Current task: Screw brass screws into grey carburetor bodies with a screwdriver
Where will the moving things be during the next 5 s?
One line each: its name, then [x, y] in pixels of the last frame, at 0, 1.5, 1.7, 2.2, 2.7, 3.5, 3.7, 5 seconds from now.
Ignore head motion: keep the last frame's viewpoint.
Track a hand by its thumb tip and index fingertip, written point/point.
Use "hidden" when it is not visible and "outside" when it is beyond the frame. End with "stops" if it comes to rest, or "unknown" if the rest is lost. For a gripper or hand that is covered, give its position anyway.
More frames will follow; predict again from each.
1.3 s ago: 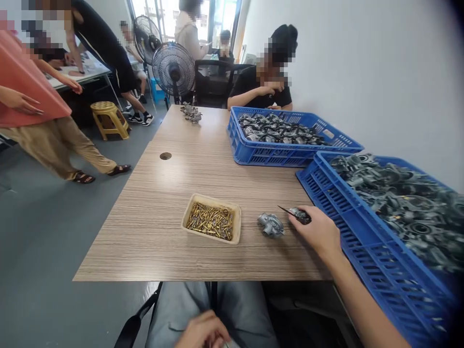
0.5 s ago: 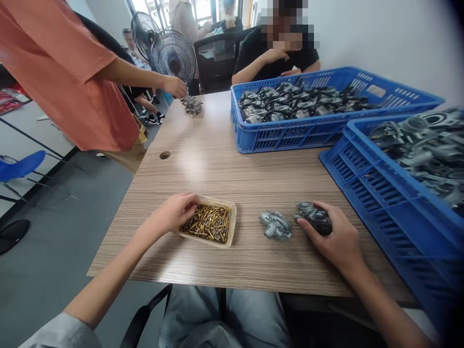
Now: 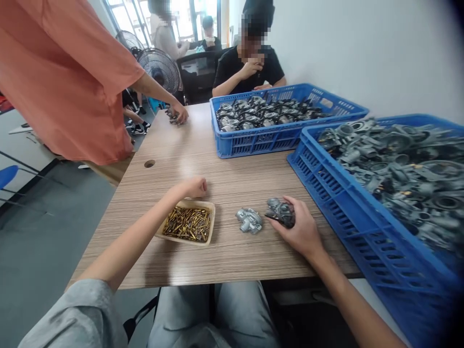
grey carburetor body: [281, 212] [276, 213] [275, 215] [281, 223] [279, 222] [282, 224] stops
left hand: [201, 194]/[204, 192] [204, 215]/[205, 215] [224, 210]/[223, 208] [276, 219]/[280, 219] [278, 217]/[282, 222] [281, 223]/[278, 214] [278, 222]/[277, 217] [276, 218]/[274, 217]
right hand: [270, 216]/[281, 197] [271, 221]/[277, 202] [269, 222]/[275, 204] [266, 224]/[275, 209] [265, 225]/[274, 213] [271, 224]/[275, 212] stops

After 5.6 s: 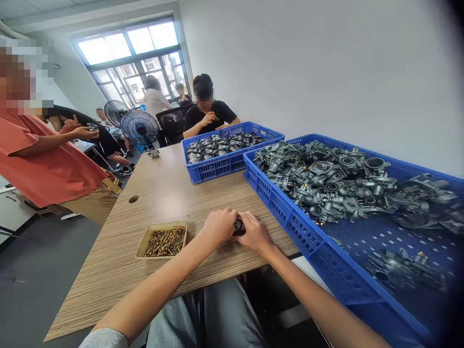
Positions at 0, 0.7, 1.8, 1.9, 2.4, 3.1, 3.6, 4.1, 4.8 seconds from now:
left hand: [231, 222]/[232, 219] [231, 224]/[235, 220] [175, 237]/[173, 237] [174, 238]/[174, 238] [172, 239]/[173, 240] [230, 216]/[232, 216] stops

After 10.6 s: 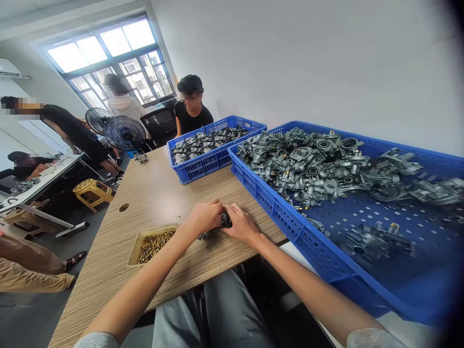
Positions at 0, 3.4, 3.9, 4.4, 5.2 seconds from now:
left hand: [218, 214]/[219, 214] outside outside/[262, 343] [170, 242]/[181, 243] [178, 221]/[182, 219]

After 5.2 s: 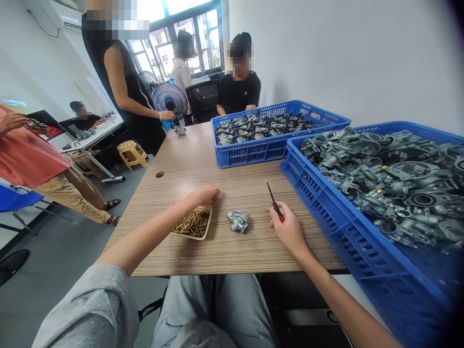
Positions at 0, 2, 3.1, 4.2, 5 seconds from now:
red-handled screwdriver: [276, 207] [274, 206] [274, 207] [274, 208] [199, 211]
left hand: [209, 202]/[214, 201] [204, 197]/[204, 198] [203, 199]/[202, 198] [175, 212]/[182, 212] [163, 215]/[170, 213]
right hand: [269, 208]/[269, 207] [268, 208]/[268, 207] [267, 208]/[269, 207] [268, 212]/[271, 210] [199, 213]/[194, 213]

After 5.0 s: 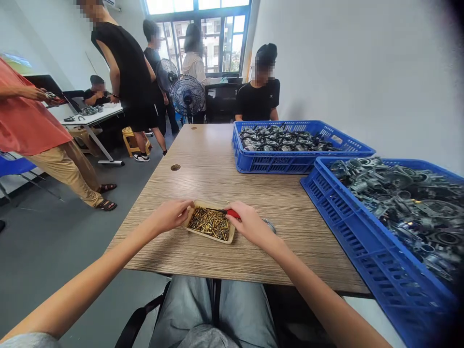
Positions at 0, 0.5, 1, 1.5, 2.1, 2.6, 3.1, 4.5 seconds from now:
red-handled screwdriver: [228, 212] [222, 211] [225, 210] [229, 209] [226, 210] [233, 211] [245, 215] [271, 232]
left hand: [188, 210]/[192, 209] [182, 216]/[187, 214] [183, 216]/[187, 215] [185, 216]/[189, 216] [186, 215]/[191, 215] [203, 212]/[206, 208] [208, 210]/[208, 210] [223, 202]/[224, 202]
right hand: [228, 215]/[224, 214] [223, 215]/[217, 214] [227, 213]/[221, 213] [225, 208]/[224, 212] [223, 211]/[221, 214] [230, 210]/[228, 213] [244, 214]/[241, 216] [271, 234]/[266, 231]

